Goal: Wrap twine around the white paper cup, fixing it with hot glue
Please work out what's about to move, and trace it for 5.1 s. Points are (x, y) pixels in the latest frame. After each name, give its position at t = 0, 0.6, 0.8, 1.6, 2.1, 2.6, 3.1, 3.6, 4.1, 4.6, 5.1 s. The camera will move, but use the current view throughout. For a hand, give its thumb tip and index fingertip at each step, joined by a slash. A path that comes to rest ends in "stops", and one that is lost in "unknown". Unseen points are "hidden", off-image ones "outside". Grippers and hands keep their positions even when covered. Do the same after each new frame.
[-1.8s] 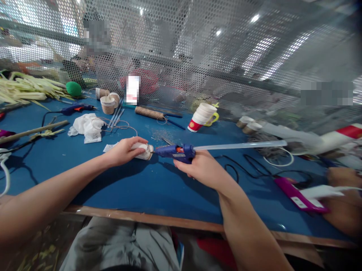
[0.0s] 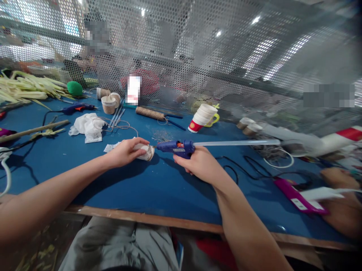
blue hot glue gun: (179, 148) (180, 148) (179, 148) (178, 152) (178, 152) (179, 149) (177, 145) (180, 149) (180, 148) (179, 141) (174, 129)
right hand: (175, 156)/(180, 166) (175, 157)/(179, 166) (175, 157)/(180, 165) (175, 160)/(182, 170) (176, 160)/(184, 169) (175, 157)/(181, 165) (172, 154)/(176, 162) (175, 158)/(181, 167) (175, 157)/(180, 165) (174, 150)/(181, 155) (173, 131)/(177, 138)

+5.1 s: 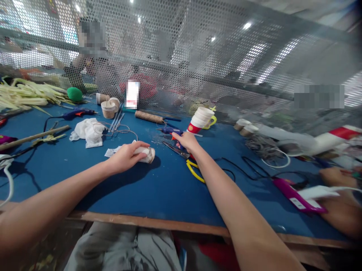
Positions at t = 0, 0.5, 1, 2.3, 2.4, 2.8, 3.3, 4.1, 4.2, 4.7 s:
white paper cup: (145, 154) (149, 157) stops
jute twine strand: (132, 132) (132, 132) (152, 148) (163, 149) (163, 149) (164, 149) (163, 151) (159, 148) stops
left hand: (145, 153)/(149, 147) (150, 165)/(158, 157) (152, 169)/(160, 159) (152, 159)/(155, 150) (152, 159)/(155, 150) (153, 159)/(156, 150) (153, 161)/(157, 151) (152, 160)/(157, 150) (152, 159)/(156, 150) (153, 156)/(155, 149)
right hand: (171, 134)/(176, 140) (153, 142)/(150, 151) (157, 151)/(157, 153) (163, 141)/(161, 138) (162, 141)/(161, 138) (162, 141)/(161, 139) (161, 144)/(159, 142) (159, 147)/(157, 145) stops

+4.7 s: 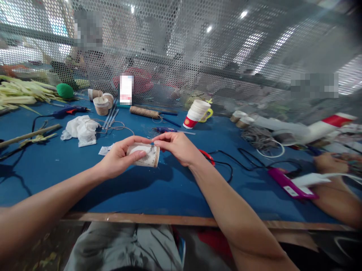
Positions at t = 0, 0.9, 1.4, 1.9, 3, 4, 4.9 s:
white paper cup: (144, 155) (144, 155) (144, 155) (143, 154) (140, 147) (145, 153) (143, 147)
left hand: (148, 152)/(150, 144) (148, 151)/(150, 144) (147, 151)/(150, 144) (147, 148)/(149, 143) (144, 146)/(146, 138) (146, 154)/(154, 141) (147, 154)/(149, 133)
right hand: (153, 143)/(151, 142) (153, 143)/(151, 142) (153, 144)/(151, 143) (153, 142)/(150, 140) (150, 150)/(152, 152) (157, 135)/(147, 140) (158, 141)/(147, 137)

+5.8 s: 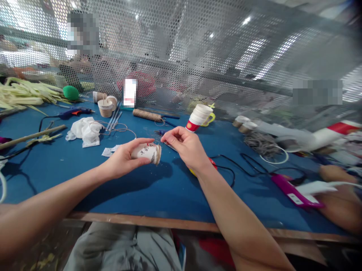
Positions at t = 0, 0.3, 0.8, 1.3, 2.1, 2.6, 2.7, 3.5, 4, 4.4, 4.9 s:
blue hot glue gun: (164, 134) (164, 134) (164, 134) (174, 138) (182, 134) (183, 145) (183, 146) (180, 151) (182, 153) stops
jute twine strand: (160, 142) (161, 141) (156, 146) (132, 132) stops
left hand: (151, 159)/(153, 141) (149, 160)/(154, 141) (150, 157)/(151, 140) (148, 159)/(150, 145) (148, 162)/(149, 150) stops
right hand: (164, 133)/(166, 139) (164, 137)/(164, 146) (157, 143)/(143, 144) (180, 139)/(183, 142) (177, 144)/(177, 143) (176, 154)/(185, 160) (175, 155)/(186, 162) (175, 160)/(189, 170) (177, 163)/(190, 172) stops

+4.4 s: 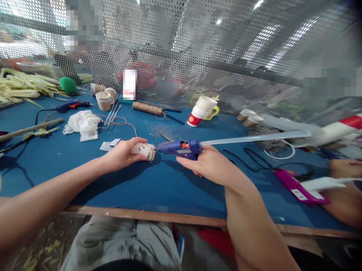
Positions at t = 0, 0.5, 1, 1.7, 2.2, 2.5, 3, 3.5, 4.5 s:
blue hot glue gun: (183, 148) (184, 148) (183, 148) (182, 150) (183, 152) (183, 152) (182, 147) (179, 142) (181, 144)
right hand: (177, 158)/(192, 168) (179, 157)/(190, 167) (179, 156)/(188, 166) (178, 158)/(187, 167) (179, 159)/(191, 170) (179, 160)/(190, 169) (178, 155)/(190, 165) (175, 152)/(186, 160) (177, 153)/(190, 163)

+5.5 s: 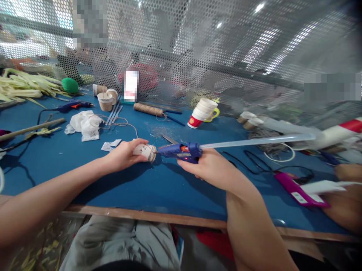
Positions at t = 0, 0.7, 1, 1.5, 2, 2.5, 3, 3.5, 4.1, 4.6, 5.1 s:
white paper cup: (145, 153) (144, 152) (145, 153) (145, 153) (145, 152) (146, 152) (145, 153) (150, 155) stops
blue hot glue gun: (183, 151) (183, 155) (183, 151) (180, 144) (190, 120) (175, 128) stops
jute twine strand: (132, 126) (132, 126) (132, 126) (132, 126) (132, 126) (132, 126) (150, 146) (162, 143) (163, 145) (162, 147) (161, 144)
left hand: (146, 157)/(147, 144) (146, 157)/(147, 144) (146, 158)/(147, 144) (146, 158)/(147, 144) (147, 157)/(147, 143) (145, 159)/(149, 143) (146, 160)/(150, 137) (152, 162)/(154, 135) (153, 165)/(157, 137) (152, 166)/(158, 139) (153, 165)/(158, 136)
right hand: (180, 160)/(190, 170) (179, 163)/(187, 170) (180, 160)/(189, 168) (176, 153)/(187, 162) (184, 127)/(186, 132) (175, 128)/(179, 133) (150, 149)/(151, 149) (160, 140)/(159, 136) (161, 141)/(158, 137) (161, 144)/(157, 142) (167, 146)/(155, 142)

